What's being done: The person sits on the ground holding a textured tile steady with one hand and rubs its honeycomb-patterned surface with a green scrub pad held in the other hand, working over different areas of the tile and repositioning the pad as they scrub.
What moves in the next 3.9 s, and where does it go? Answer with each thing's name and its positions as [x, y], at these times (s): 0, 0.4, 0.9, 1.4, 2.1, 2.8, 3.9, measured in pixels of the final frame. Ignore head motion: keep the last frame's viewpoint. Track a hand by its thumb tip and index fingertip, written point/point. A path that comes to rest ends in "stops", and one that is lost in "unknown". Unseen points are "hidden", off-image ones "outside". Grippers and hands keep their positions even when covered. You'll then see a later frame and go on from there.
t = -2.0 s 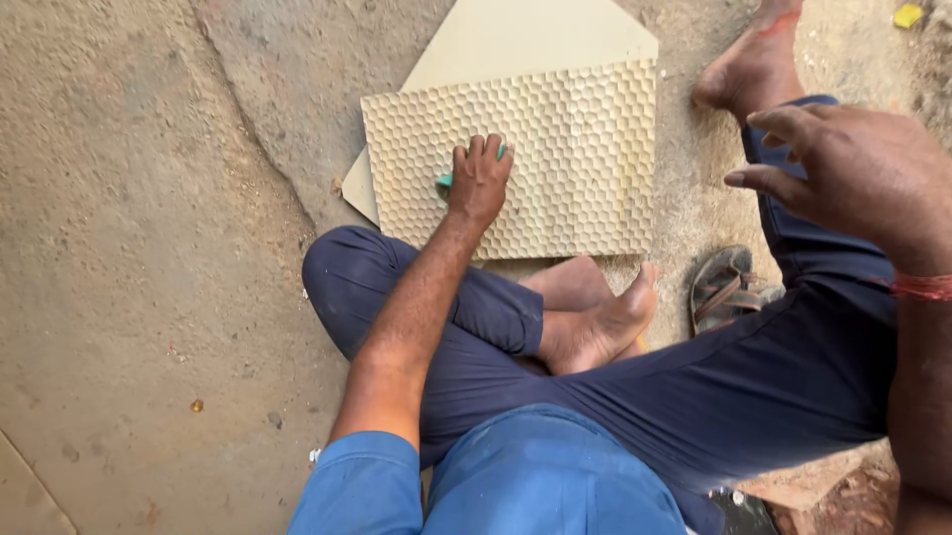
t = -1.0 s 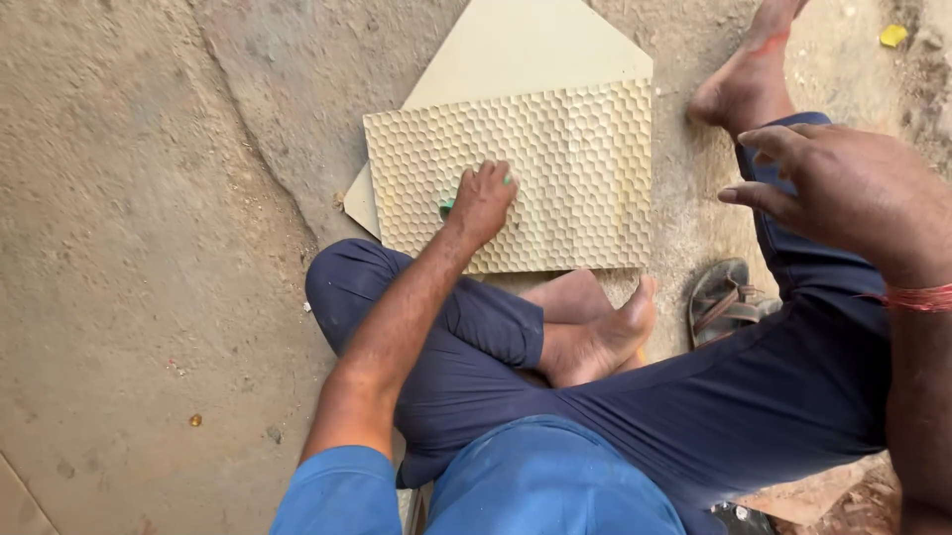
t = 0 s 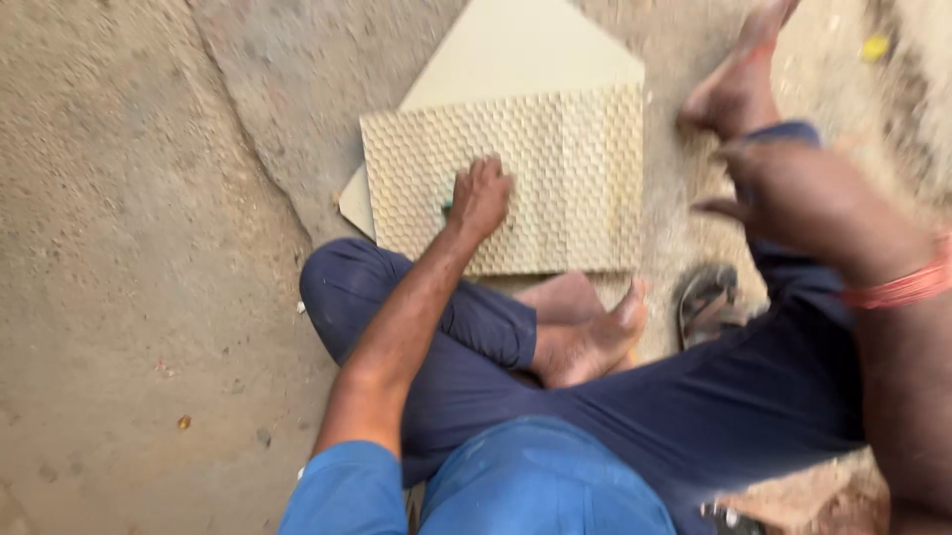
green scrub pad: [473, 193] [534, 221] [546, 216] [532, 164] [552, 157] [563, 144] [556, 164]
left hand: [500, 178]/[505, 170] [532, 187]/[543, 177] [475, 149]/[480, 147] [482, 150]/[447, 114] [506, 148]/[468, 110] stops
right hand: [704, 215]/[734, 182] [559, 218]/[578, 175] [536, 204]/[532, 189] [516, 160]/[534, 162] [538, 150]/[555, 157] [540, 152]/[554, 165] [535, 168]/[551, 173]

